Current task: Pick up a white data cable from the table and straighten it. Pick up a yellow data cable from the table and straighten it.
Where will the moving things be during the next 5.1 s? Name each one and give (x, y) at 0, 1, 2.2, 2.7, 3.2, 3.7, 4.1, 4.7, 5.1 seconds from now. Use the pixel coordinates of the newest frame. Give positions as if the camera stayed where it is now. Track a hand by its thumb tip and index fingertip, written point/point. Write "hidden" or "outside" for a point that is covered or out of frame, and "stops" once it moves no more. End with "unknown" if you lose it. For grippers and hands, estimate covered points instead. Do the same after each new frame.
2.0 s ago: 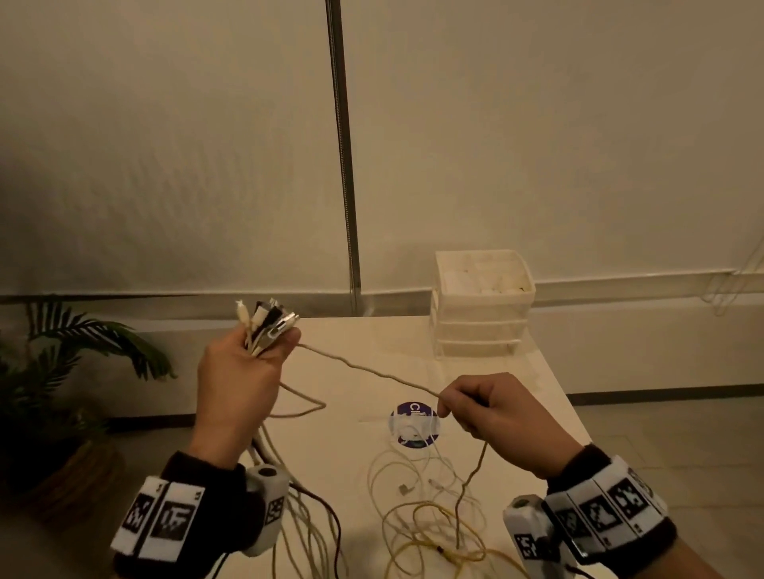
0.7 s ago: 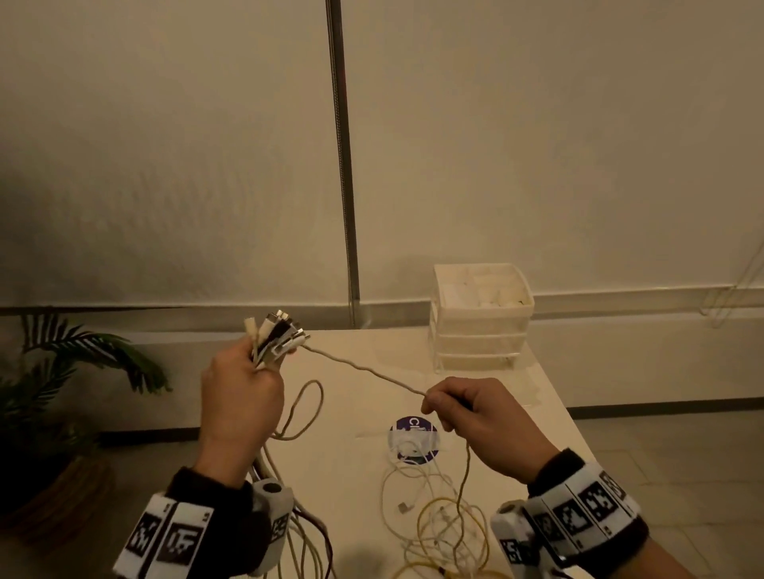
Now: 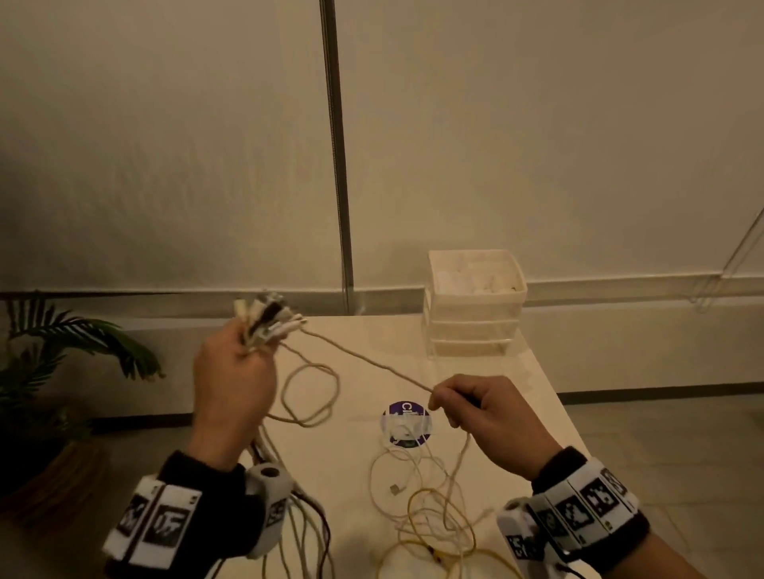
bundle of data cables: (263, 444) (265, 465) hidden hidden hidden outside (369, 577) (365, 518) (364, 505)
white data cable: (368, 359) (365, 376) hidden hidden hidden hidden hidden hidden hidden
yellow data cable: (439, 535) (439, 535) (439, 535) (439, 535) (439, 535) (460, 578) outside (422, 528) (415, 519)
left hand: (277, 319)/(285, 328) (282, 336)/(294, 355) unknown
right hand: (439, 390)/(432, 412) (446, 403)/(436, 428) unknown

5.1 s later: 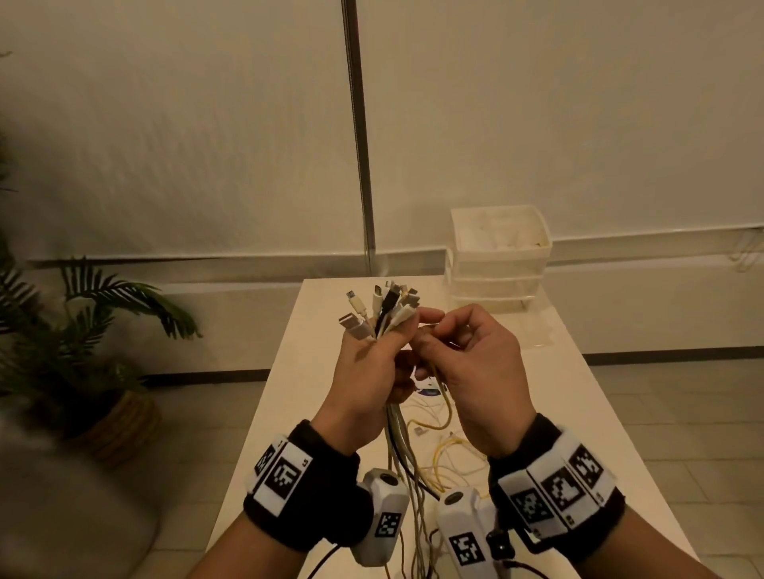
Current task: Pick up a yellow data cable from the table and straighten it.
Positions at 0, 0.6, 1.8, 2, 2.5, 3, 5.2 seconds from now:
bundle of data cables: (394, 418) (312, 418) (364, 450) (375, 447) (296, 384) (367, 457) hidden
yellow data cable: (439, 426) (413, 389) (450, 427) (442, 423) (432, 347) (442, 416) hidden
left hand: (419, 314)/(441, 326) (379, 327)/(370, 346) (401, 364)/(440, 323) (409, 354)/(430, 351) (281, 280)/(293, 288) (391, 362)/(427, 352) unknown
right hand: (415, 336)/(437, 337) (425, 382)/(423, 400) (446, 354)/(444, 379) (440, 352)/(439, 383) (446, 346)/(435, 363) (436, 351)/(430, 376) unknown

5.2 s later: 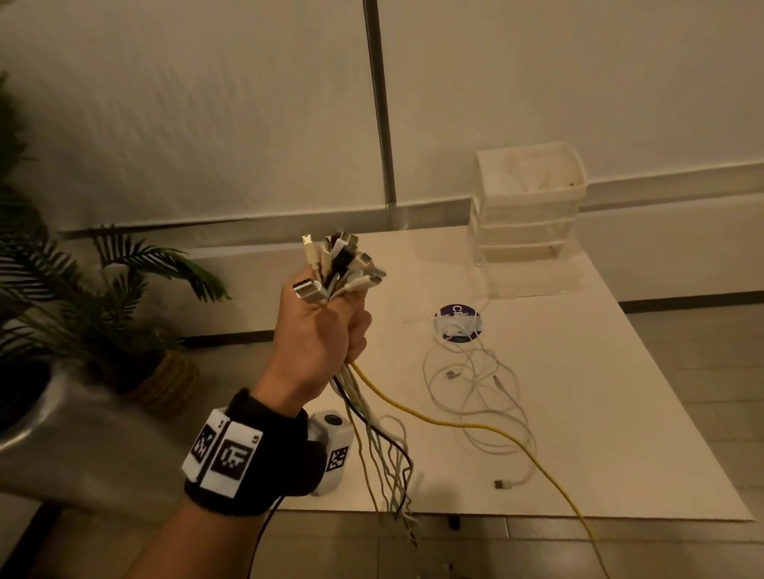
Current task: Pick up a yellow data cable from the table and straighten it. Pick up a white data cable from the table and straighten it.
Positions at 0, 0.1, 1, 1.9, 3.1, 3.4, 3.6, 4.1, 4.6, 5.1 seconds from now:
bundle of data cables: hidden hidden (405, 416) (426, 390) (440, 355) (381, 335) (387, 392) (361, 362) (421, 413) (362, 363)
yellow data cable: hidden hidden (426, 440) (478, 433) (496, 419) (461, 398) (433, 435) (419, 419) (451, 440) (433, 423)
white data cable: (487, 412) (487, 412) (487, 412) (488, 406) (491, 382) (491, 383) (493, 380) (501, 318) (519, 363) (480, 323)

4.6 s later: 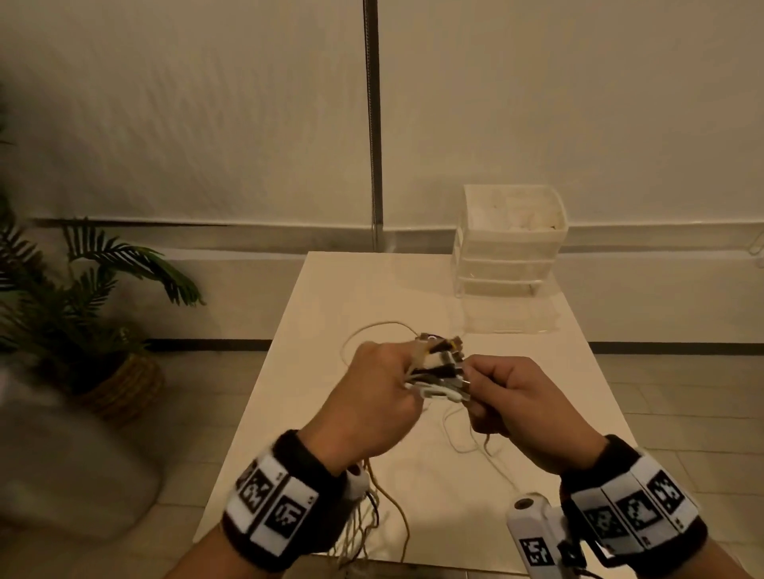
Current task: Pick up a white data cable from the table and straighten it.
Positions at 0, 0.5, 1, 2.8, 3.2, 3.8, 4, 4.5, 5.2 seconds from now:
bundle of data cables: (364, 468) (310, 405) (371, 479) (283, 415) hidden hidden hidden (323, 403) (401, 372)
yellow data cable: (392, 501) (378, 477) (398, 512) (348, 484) hidden hidden hidden (358, 438) hidden
white data cable: (475, 418) (447, 371) (468, 455) (373, 361) hidden hidden hidden (358, 372) hidden
white data cable: (456, 420) (456, 420) (456, 420) (456, 420) (456, 420) (456, 420) (456, 420) (428, 353) (427, 259)
left hand: (418, 376)/(459, 371) (325, 293)/(333, 311) (412, 381)/(449, 378) (288, 314)/(290, 318) unknown
right hand: (460, 367)/(471, 409) (468, 386)/(456, 413) (459, 378)/(463, 415) (480, 467)/(468, 493) unknown

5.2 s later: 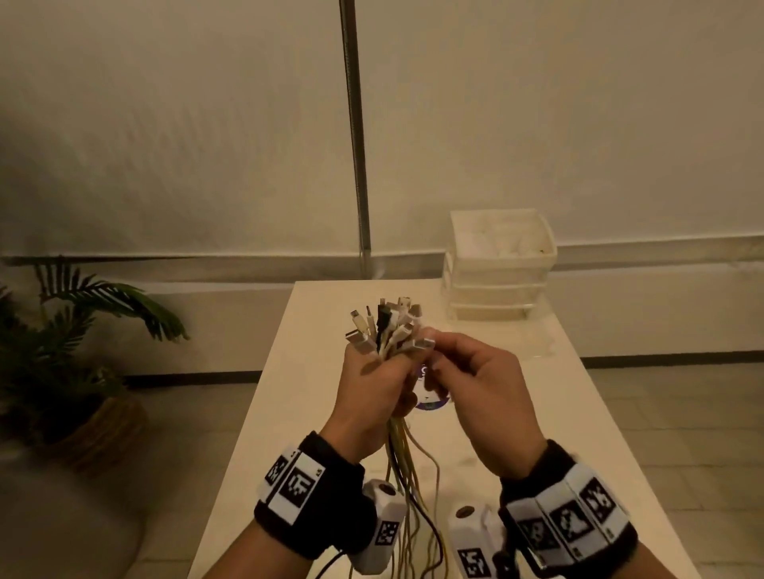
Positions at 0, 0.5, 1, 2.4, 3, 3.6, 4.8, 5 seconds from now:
bundle of data cables: (398, 436) (362, 433) (392, 516) (362, 515) (289, 461) (359, 513) (332, 480) (342, 490)
white data cable: (427, 372) (425, 440) (467, 503) (451, 491) (425, 386) (421, 469) (419, 394) (428, 411)
left hand: (432, 339)/(426, 350) (329, 301)/(358, 341) (469, 412)/(479, 429) (398, 384)/(434, 385) (283, 323)/(296, 334) (395, 391)/(435, 397) (362, 352)/(379, 344) (364, 367)/(381, 357)
right hand: (429, 356)/(411, 338) (434, 438)/(427, 463) (478, 408)/(488, 451) (457, 416)/(445, 436) (486, 480)/(489, 504) (477, 439)/(472, 467) (452, 439)/(449, 462) (461, 471)/(453, 498)

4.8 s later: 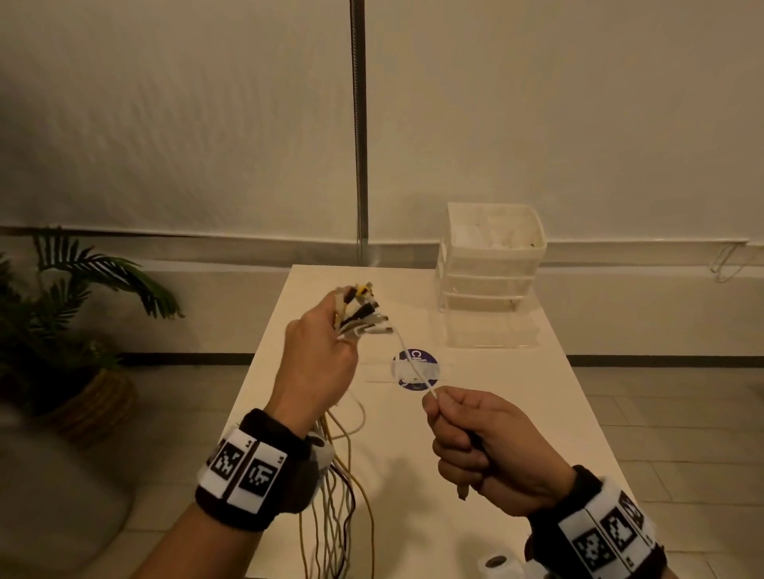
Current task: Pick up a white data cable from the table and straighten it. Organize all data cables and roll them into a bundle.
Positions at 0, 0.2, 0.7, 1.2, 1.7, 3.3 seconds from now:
bundle of data cables: (326, 427) (335, 437) (325, 439) (312, 442) (296, 446) (118, 503)
white data cable: (408, 355) (416, 369) hidden hidden hidden hidden
right hand: (437, 394)/(432, 413) (442, 420)/(434, 445) unknown

